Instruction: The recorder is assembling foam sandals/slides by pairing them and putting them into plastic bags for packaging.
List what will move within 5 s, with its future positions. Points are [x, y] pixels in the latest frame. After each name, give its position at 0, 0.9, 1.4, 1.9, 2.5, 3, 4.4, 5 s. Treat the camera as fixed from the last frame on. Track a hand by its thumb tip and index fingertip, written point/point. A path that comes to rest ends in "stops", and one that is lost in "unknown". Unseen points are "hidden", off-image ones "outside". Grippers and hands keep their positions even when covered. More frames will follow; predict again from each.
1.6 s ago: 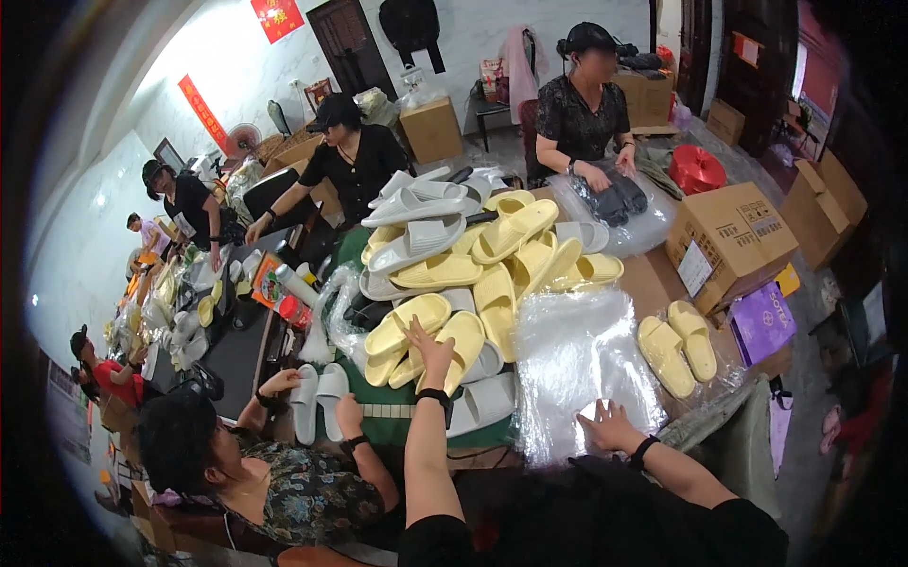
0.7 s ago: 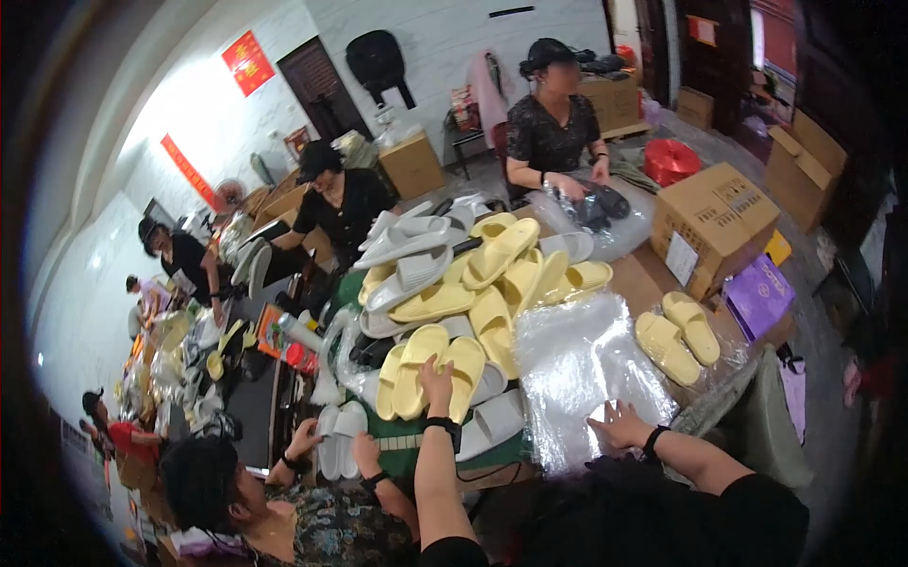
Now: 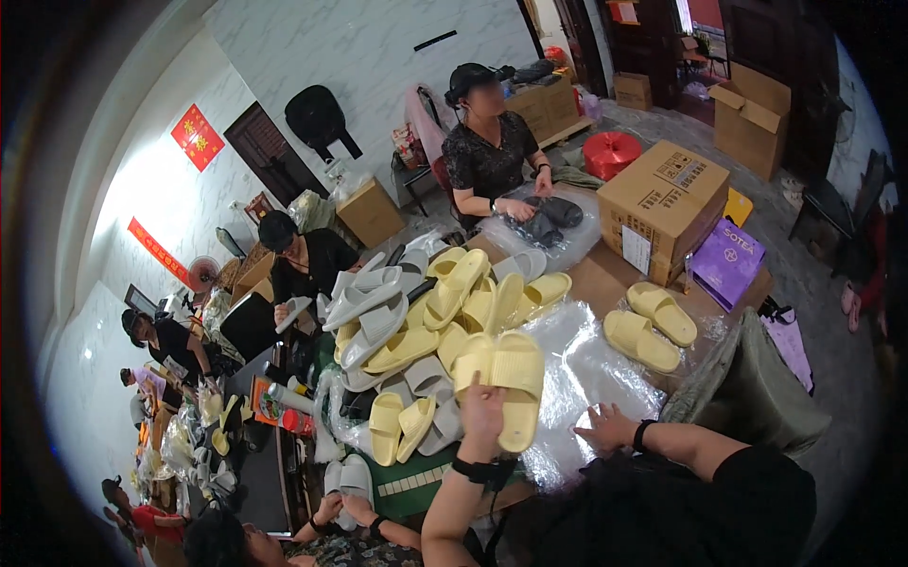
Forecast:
pair of yellow foam slides: [499, 386] [542, 370] stops
left hand: [489, 385]/[478, 370] [609, 419]/[612, 414] [607, 413]/[615, 417] [584, 463]/[579, 446] [584, 443]/[584, 428] [587, 433]/[589, 423] [527, 407]/[526, 394] [583, 450]/[584, 434]
right hand: [600, 452]/[575, 429] [542, 394]/[537, 393] [534, 412]/[527, 401] [555, 398]/[552, 381] [564, 487]/[543, 480] [553, 495]/[525, 490] [533, 496]/[523, 489] [556, 376]/[554, 372]

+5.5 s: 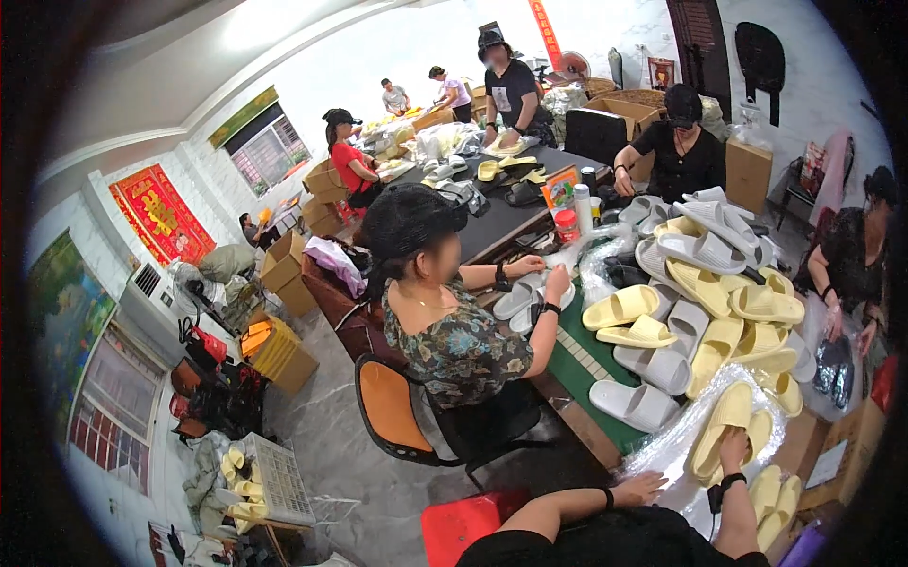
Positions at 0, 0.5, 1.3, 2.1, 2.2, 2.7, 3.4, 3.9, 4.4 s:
pair of yellow foam slides: [731, 430] [724, 462] [692, 528] [717, 505] [728, 491] [745, 465] [738, 445] [743, 448] [758, 444]
clear plastic bag: hidden hidden [723, 448] [738, 432] [743, 436] [744, 449] [733, 444] [735, 449] [750, 450]
left hand: [647, 500]/[665, 488] [655, 492]/[666, 486] [699, 459]/[709, 456] [731, 465]/[743, 458] [727, 486]/[743, 483] [713, 469]/[731, 427] [687, 470]/[694, 465] [698, 454]/[697, 461] [705, 486]/[708, 491]
right hand: [734, 429]/[738, 432] [727, 464]/[729, 453] [690, 531]/[687, 518] [715, 504]/[718, 495] [726, 496]/[734, 486] [736, 473]/[740, 472] [696, 485]/[706, 471] [677, 495]/[717, 467] [775, 477]/[783, 465]

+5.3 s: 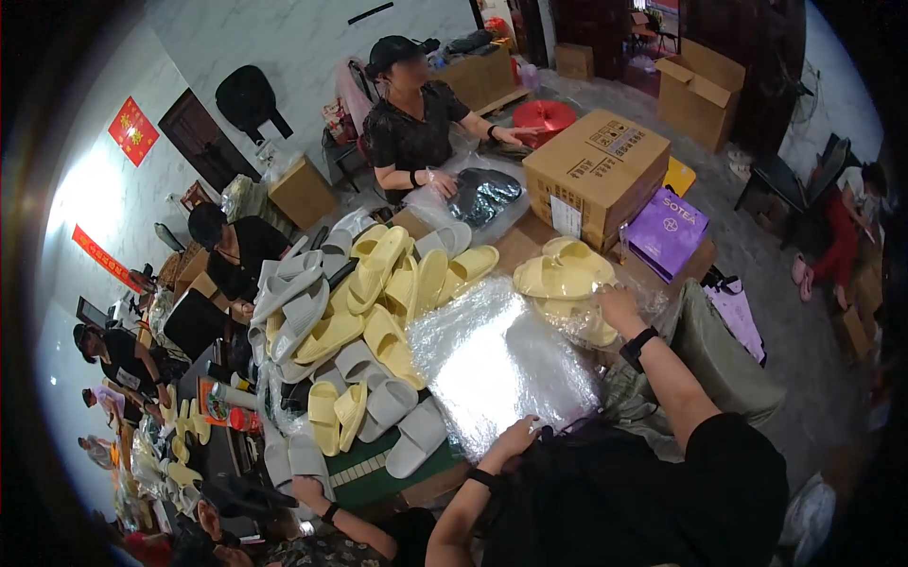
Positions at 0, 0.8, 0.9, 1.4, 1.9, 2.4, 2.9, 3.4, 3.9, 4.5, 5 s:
pair of gray foam slides: [298, 465] [298, 465] [298, 465] [347, 384] [343, 397] [390, 377] [501, 347] [509, 356] [510, 351] [511, 365] [545, 373]
left hand: [540, 430]/[536, 418] [474, 407]/[462, 394] [427, 397]/[409, 385] [361, 382]/[321, 395] [348, 395]/[341, 394] [389, 376]/[380, 366] [494, 346]/[491, 344] [519, 446]/[526, 433] [522, 440]/[529, 427] [520, 442]/[516, 422] [521, 441]/[517, 413]
right hand: [608, 305]/[601, 300] [548, 409]/[530, 404] [547, 411]/[528, 405] [546, 413]/[530, 405] [544, 416]/[524, 409] [544, 418]/[525, 409] [542, 416]/[528, 407] [540, 423]/[524, 414] [499, 382]/[495, 358] [513, 371]/[511, 359] [553, 377]/[544, 367]

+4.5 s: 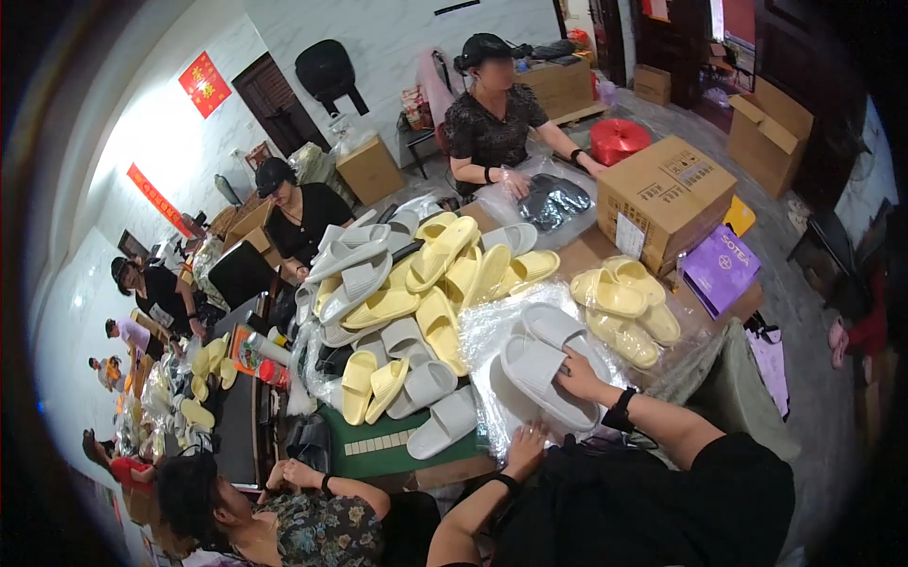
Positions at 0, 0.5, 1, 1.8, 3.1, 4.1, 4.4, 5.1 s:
pair of gray foam slides: [553, 369] [583, 383] [567, 399] [595, 417] [586, 346] [548, 381] [539, 382] [572, 398]
clear plastic bag: hidden hidden [533, 357] [536, 358] [563, 341] [556, 378] [553, 376] [576, 395]
left hand: [545, 445]/[545, 426] [545, 445]/[549, 416] [520, 412]/[516, 387] [544, 394]/[552, 378] [597, 408]/[616, 382] [573, 361]/[582, 349] [591, 374]/[578, 345] [584, 385]/[586, 376]
right hand: [555, 374]/[555, 362] [591, 387]/[585, 376] [589, 413]/[573, 398] [618, 423]/[602, 416] [586, 373]/[592, 360] [567, 428]/[556, 402] [578, 398]/[572, 384] [605, 388]/[607, 321]

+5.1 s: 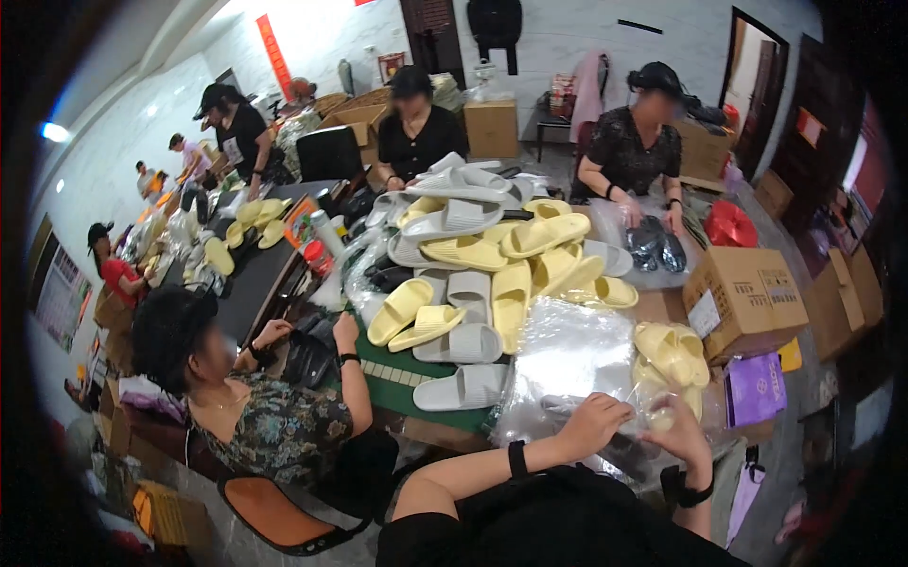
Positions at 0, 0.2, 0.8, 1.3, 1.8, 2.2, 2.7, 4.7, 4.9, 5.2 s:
pair of gray foam slides: [603, 425] [598, 421] [680, 324] [667, 331] stops
pair of gray foam slides: [458, 367] [458, 367] [458, 367] [458, 367] [464, 366] [452, 362] [565, 389] [582, 404] stops
clear plastic bag: [607, 425] [605, 421] [680, 324] [670, 336] stops
left hand: [623, 420]/[628, 412] [619, 410]/[627, 396] [566, 426]/[571, 414] [490, 389]/[476, 364] [476, 377]/[461, 361] [467, 372]/[456, 351] [569, 385]/[564, 370] [425, 424]/[422, 424] [403, 376]/[400, 376] [351, 315]/[348, 315]
right hand: [643, 430]/[672, 374] [655, 392]/[658, 382] [685, 350]/[686, 345] [612, 431]/[616, 410] [582, 453]/[588, 437] [565, 456]/[583, 434] [567, 460]/[580, 441] [538, 513]/[537, 511] [533, 514]/[536, 512] [524, 508]/[527, 506]

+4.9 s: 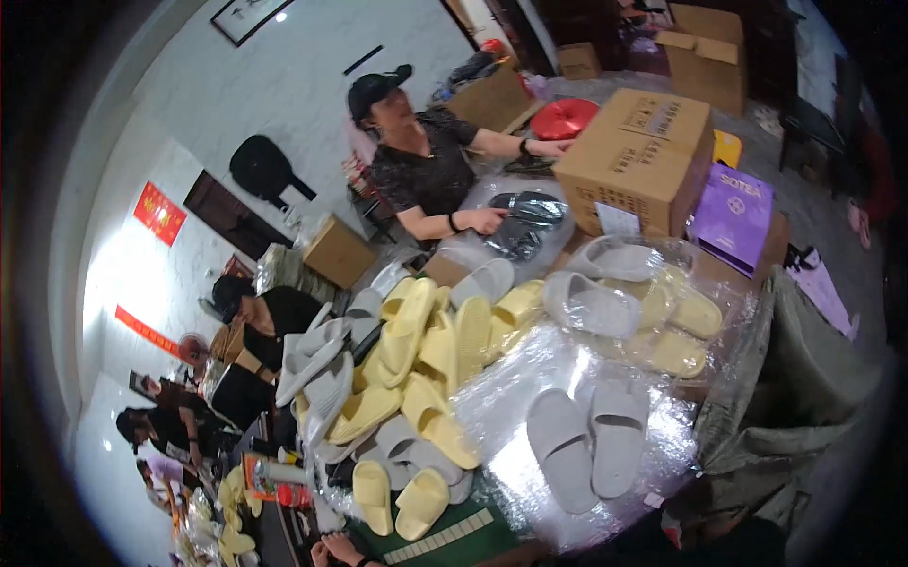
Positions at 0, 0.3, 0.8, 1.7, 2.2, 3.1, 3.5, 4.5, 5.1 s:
left hand: [442, 527]/[441, 529] [358, 519]/[357, 520] [338, 541]/[336, 542] [364, 520]/[358, 514] [556, 556]/[556, 558] outside/[593, 561] [346, 555]/[349, 559] outside outside
right hand: [664, 515]/[666, 508] [654, 512]/[656, 506] [640, 501]/[638, 495] [628, 449]/[622, 443] [664, 457]/[656, 451] [632, 515]/[619, 498] [608, 516]/[592, 501] [594, 524]/[589, 505] [611, 544]/[601, 526]

